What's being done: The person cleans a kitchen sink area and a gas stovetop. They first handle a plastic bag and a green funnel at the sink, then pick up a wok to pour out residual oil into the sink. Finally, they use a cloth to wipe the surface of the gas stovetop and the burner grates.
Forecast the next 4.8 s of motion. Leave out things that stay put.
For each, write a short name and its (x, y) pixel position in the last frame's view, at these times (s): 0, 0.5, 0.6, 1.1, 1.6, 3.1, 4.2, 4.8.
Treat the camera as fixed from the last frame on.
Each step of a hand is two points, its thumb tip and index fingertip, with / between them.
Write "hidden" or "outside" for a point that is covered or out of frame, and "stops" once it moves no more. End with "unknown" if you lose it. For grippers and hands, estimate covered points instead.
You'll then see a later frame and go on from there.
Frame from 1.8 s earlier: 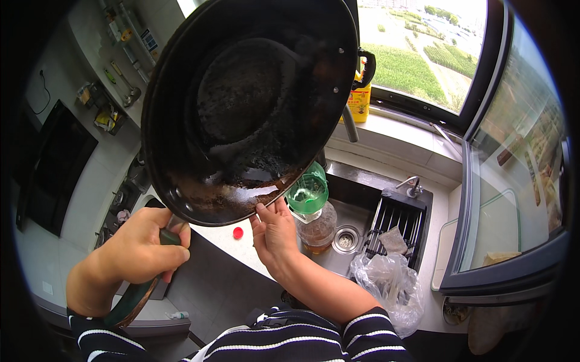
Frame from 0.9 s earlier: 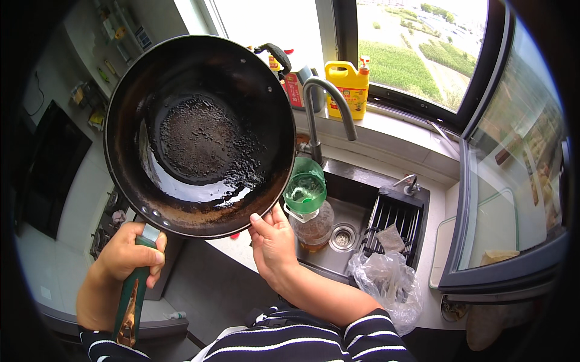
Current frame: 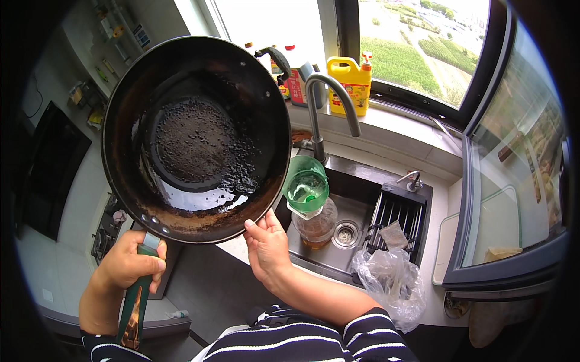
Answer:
black wok with green handle: (196, 143) (190, 153) (189, 155) (188, 157) (174, 176) (223, 178) stops
green plastic funnel: (305, 185) (305, 185) (305, 185) (305, 185) (305, 185) (305, 185) (304, 188) (291, 171)
large clear oil bottle: (315, 224) (315, 224) (315, 224) (315, 224) (315, 224) (315, 224) (318, 231) (293, 201)
left hand: (161, 267)/(159, 262) (159, 271)/(157, 265) (160, 269)/(159, 263) (163, 271)/(161, 265) (153, 272)/(153, 267) (215, 225)/(215, 225) (320, 225)/(289, 187) (309, 214)/(286, 173)
right hand: (246, 221)/(256, 199) (243, 225)/(252, 203) (244, 223)/(252, 200) (243, 223)/(250, 201) (222, 224)/(228, 203) (253, 195)/(260, 180) (322, 231)/(333, 215) (309, 212)/(344, 167)

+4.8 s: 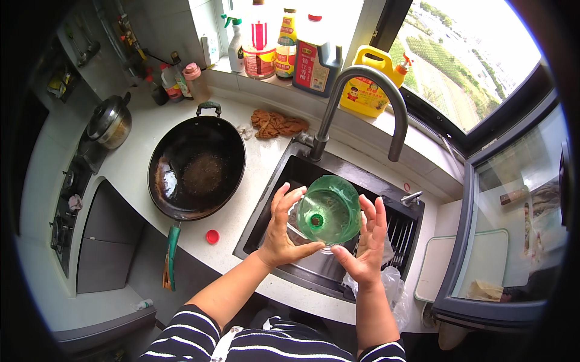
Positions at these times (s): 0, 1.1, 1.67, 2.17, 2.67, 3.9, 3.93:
green plastic funnel: (328, 211) (320, 221) (335, 211) (332, 222) (336, 227) (346, 255) (351, 252)
left hand: (323, 246)/(299, 194) (292, 249)/(274, 214) unknown
right hand: (330, 251)/(377, 198) (339, 239)/(340, 234) (363, 227)/(364, 223) (359, 236)/(361, 233) (361, 243)/(363, 240) (350, 273)/(348, 270) (352, 269)/(351, 267)

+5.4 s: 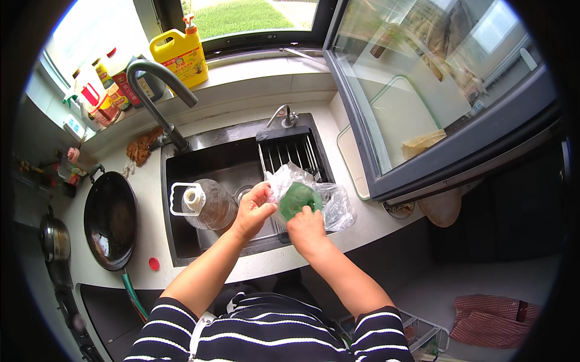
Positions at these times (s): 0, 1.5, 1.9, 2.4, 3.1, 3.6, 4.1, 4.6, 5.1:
green plastic funnel: (300, 201) (289, 197) (284, 223) (308, 230) (292, 232) (290, 275) (289, 265) (291, 266) (289, 251)
clear plastic bag: (313, 195) (261, 238) (210, 331) (291, 293) (270, 333) outside outside (272, 337) (247, 348)
left hand: (276, 204)/(275, 199) (269, 149)/(260, 146) (247, 155)/(242, 150) (285, 192)/(282, 182) (158, 145)/(158, 131) (329, 234)/(333, 218) (293, 202)/(292, 196) (282, 231)/(292, 208) (271, 189)/(275, 188)
right hand: (296, 228)/(297, 228) (346, 177)/(349, 175) (362, 179)/(365, 176) (355, 210)/(361, 206) (374, 212)/(401, 188) (295, 213)/(309, 168) (305, 186)/(290, 186) (292, 228)/(295, 223) (303, 226)/(303, 220)

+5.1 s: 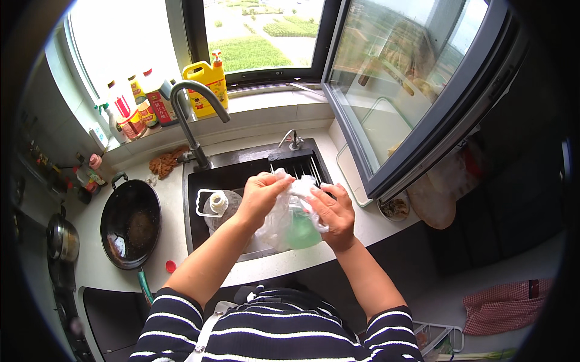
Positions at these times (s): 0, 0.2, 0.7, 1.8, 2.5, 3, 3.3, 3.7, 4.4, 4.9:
green plastic funnel: (303, 229) (288, 218) (318, 274) (405, 309) (363, 311) (363, 304) (378, 326) (382, 330) (386, 325) (388, 331)
clear plastic bag: (292, 217) (278, 207) (317, 267) (398, 314) (358, 316) (360, 306) (372, 325) (380, 329) (385, 325) (386, 334)
left hand: (288, 180)/(290, 181) (250, 164)/(253, 165) (344, 256)/(346, 248) (390, 313)/(399, 308) (352, 311)/(354, 312) (354, 326)/(359, 324) (354, 321)/(360, 315) (324, 317)/(326, 312) (330, 315)/(333, 310) (331, 313)/(333, 307)
right hand: (313, 206)/(313, 199) (337, 216)/(340, 218) (334, 254)/(344, 235) (392, 319)/(394, 316) (359, 325)/(361, 324) (351, 320)/(351, 318) (363, 329)/(364, 330) (378, 336)/(376, 339) (377, 318)/(383, 321) (377, 325)/(382, 337)

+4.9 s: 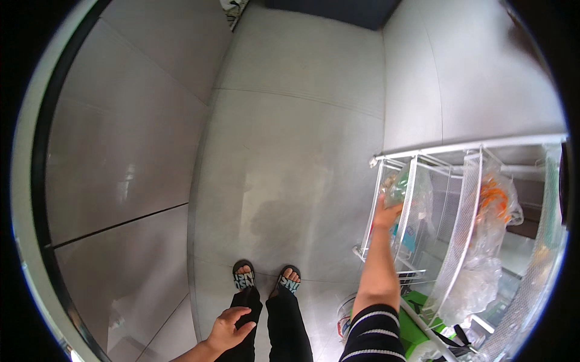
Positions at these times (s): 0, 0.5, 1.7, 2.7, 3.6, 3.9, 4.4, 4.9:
clear plastic bag: (407, 190) outside hidden hidden hidden hidden hidden hidden
left hand: (255, 325)/(249, 312) outside unknown
right hand: (380, 195)/(406, 200) outside outside unknown

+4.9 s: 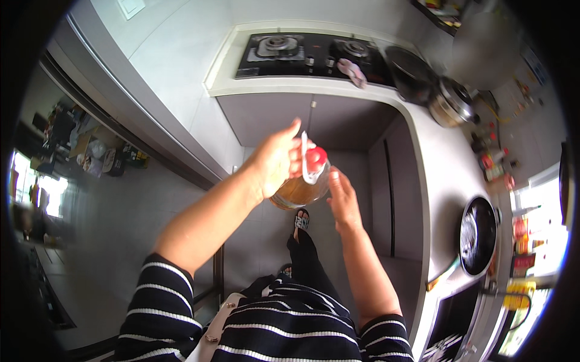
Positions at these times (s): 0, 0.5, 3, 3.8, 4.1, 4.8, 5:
large clear oil bottle: (301, 182) (258, 158) (254, 151) (254, 151) (254, 151) hidden hidden
red bottle cap: (316, 157) (255, 157) (252, 148) (252, 148) (252, 148) hidden hidden
pink cloth: (352, 72) (352, 72) (352, 72) (351, 74) (310, 31) (314, 40) (310, 53)
left hand: (299, 121)/(316, 147) (249, 160)/(255, 161) (330, 89)/(325, 86) (314, 76)/(313, 75) (293, 72)/(290, 70) (282, 86)/(274, 79) (282, 86)/(274, 81)
right hand: (334, 173)/(331, 169) (269, 165)/(272, 167) (345, 84)/(352, 74) (350, 82)/(347, 74) (316, 40)/(315, 35) (317, 46)/(314, 43) (313, 61)/(308, 54)

